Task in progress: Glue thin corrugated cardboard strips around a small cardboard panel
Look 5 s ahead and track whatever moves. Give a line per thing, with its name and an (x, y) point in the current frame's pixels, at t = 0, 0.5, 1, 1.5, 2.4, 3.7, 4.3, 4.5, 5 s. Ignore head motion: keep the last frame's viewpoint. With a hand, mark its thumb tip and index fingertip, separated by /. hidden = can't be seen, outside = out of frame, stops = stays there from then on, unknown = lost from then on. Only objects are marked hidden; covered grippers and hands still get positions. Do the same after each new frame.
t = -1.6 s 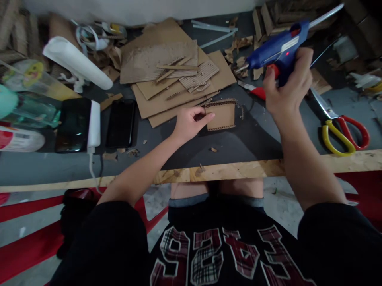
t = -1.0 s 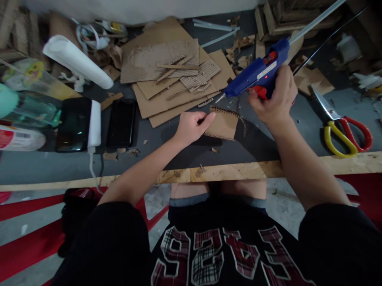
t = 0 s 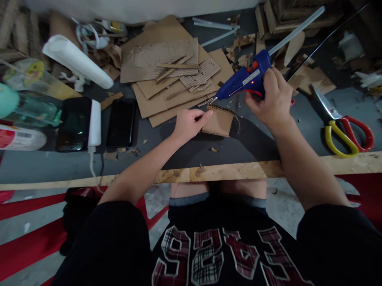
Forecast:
blue hot glue gun: (248, 78) (247, 79) (250, 77) (250, 76) (251, 76) hidden (277, 80) stops
small cardboard panel with corrugated edging: (218, 122) (217, 121) (217, 120) (216, 119) (216, 118) (217, 117) (210, 106) (215, 107) (213, 108)
left hand: (215, 111)/(201, 128) (213, 110)/(201, 127) (213, 110)/(201, 127) (212, 109)/(202, 125) (210, 108)/(201, 124) (209, 109)/(197, 126) (198, 102)/(194, 116) (205, 105)/(198, 111) (203, 104)/(201, 95)
right hand: (244, 94)/(250, 76) (245, 96)/(250, 77) (246, 92)/(251, 78) (248, 94)/(253, 74) (251, 90)/(257, 70) unknown

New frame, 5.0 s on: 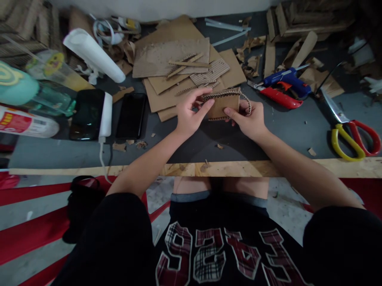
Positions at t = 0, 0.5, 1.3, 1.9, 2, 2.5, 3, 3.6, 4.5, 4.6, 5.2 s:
left hand: (213, 100)/(211, 92) (213, 101)/(209, 96) (212, 104)/(209, 97) (210, 104)/(208, 91) (210, 103)/(209, 93) (208, 100)/(209, 98) (212, 105)/(209, 105) (211, 107)/(210, 104) (215, 105)/(213, 100) stops

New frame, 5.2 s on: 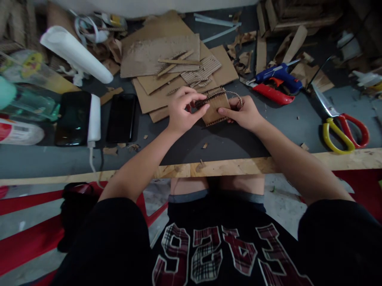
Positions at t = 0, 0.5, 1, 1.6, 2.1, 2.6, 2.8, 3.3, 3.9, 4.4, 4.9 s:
small cardboard panel with corrugated edging: (215, 109) (212, 114) (210, 115) (210, 105) (210, 109) (210, 110) (210, 110) (212, 112) (211, 111) (208, 111) (212, 114)
left hand: (208, 106)/(204, 99) (208, 106)/(205, 102) (209, 106)/(207, 101) (207, 106)/(203, 90) (210, 108)/(205, 94) (210, 110)/(205, 97) (210, 110)/(205, 98) (213, 113)/(208, 101) (211, 108)/(206, 99) (210, 105)/(204, 100) (212, 109)/(207, 104)
right hand: (217, 112)/(219, 115) (215, 117)/(220, 119) (216, 115)/(217, 115) (222, 102)/(220, 95) (225, 101)/(223, 94) (226, 102)/(221, 97) (226, 102)/(221, 97) (223, 104)/(221, 101) (225, 101)/(223, 98) (224, 102)/(221, 97) (222, 105)/(218, 101)

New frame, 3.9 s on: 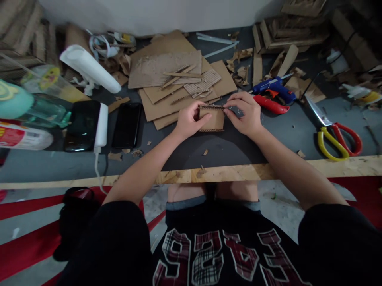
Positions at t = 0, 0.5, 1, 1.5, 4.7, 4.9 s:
small cardboard panel with corrugated edging: (211, 118) (209, 119) (212, 122) (210, 121) (216, 111) (219, 117)
scissors with red and yellow handles: (328, 130) (328, 130) (328, 130) (328, 130) hidden (252, 120)
left hand: (211, 116)/(207, 107) (211, 114)/(205, 108) (213, 117)/(207, 112) (211, 115)/(206, 110) (206, 108)/(209, 118) (211, 110)/(213, 123)

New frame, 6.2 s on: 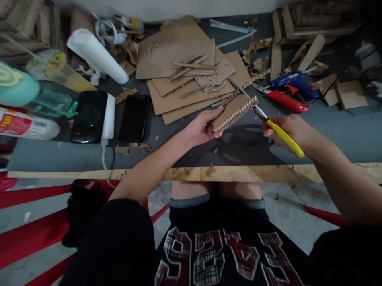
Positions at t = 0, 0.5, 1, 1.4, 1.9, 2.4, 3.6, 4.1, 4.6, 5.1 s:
small cardboard panel with corrugated edging: (234, 112) (231, 114) (230, 119) (223, 126) (224, 128) (225, 126) (229, 110) stops
scissors with red and yellow handles: (267, 121) (265, 126) (262, 117) (284, 116) stops
left hand: (223, 108)/(227, 116) (230, 115)/(224, 115) (230, 121)/(224, 119) (223, 128)/(214, 128) (222, 131)/(216, 130) (225, 129)/(219, 128) (231, 120)/(224, 118) (231, 120)/(222, 120) (230, 118)/(223, 117) (229, 115)/(221, 116)
right hand: (262, 132)/(269, 134) (251, 128)/(271, 132) (265, 112)/(262, 112) (235, 115)/(226, 108) (236, 124)/(231, 114) (239, 122)/(236, 113) (242, 109)/(238, 99) (245, 109)/(240, 98) (242, 110)/(237, 104) (242, 109)/(239, 109)

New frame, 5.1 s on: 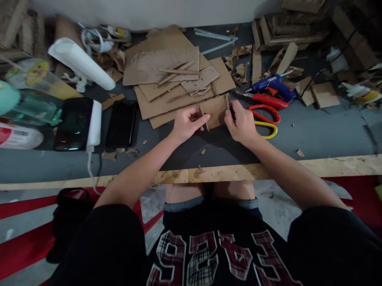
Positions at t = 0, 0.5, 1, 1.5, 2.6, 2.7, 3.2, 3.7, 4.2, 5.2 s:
small cardboard panel with corrugated edging: (215, 112) (211, 111) (211, 118) (208, 118) (191, 96) (197, 102) (209, 114) (209, 113) (219, 120) (200, 100)
left hand: (213, 117)/(207, 118) (205, 110)/(200, 115) (204, 109)/(203, 116) (202, 105)/(201, 114) (182, 92)/(187, 103) (186, 93)/(190, 103) (202, 107)/(200, 105) (201, 112)/(197, 106) (211, 133)/(209, 127) (202, 106)/(197, 97)
right hand: (225, 111)/(224, 111) (223, 113)/(219, 118) (230, 108)/(223, 118) (224, 113)/(218, 123) (227, 152)/(228, 157) (225, 138)/(227, 145) (226, 112)/(220, 116) (224, 113)/(221, 111) (231, 117)/(231, 117) (220, 113)/(224, 99)

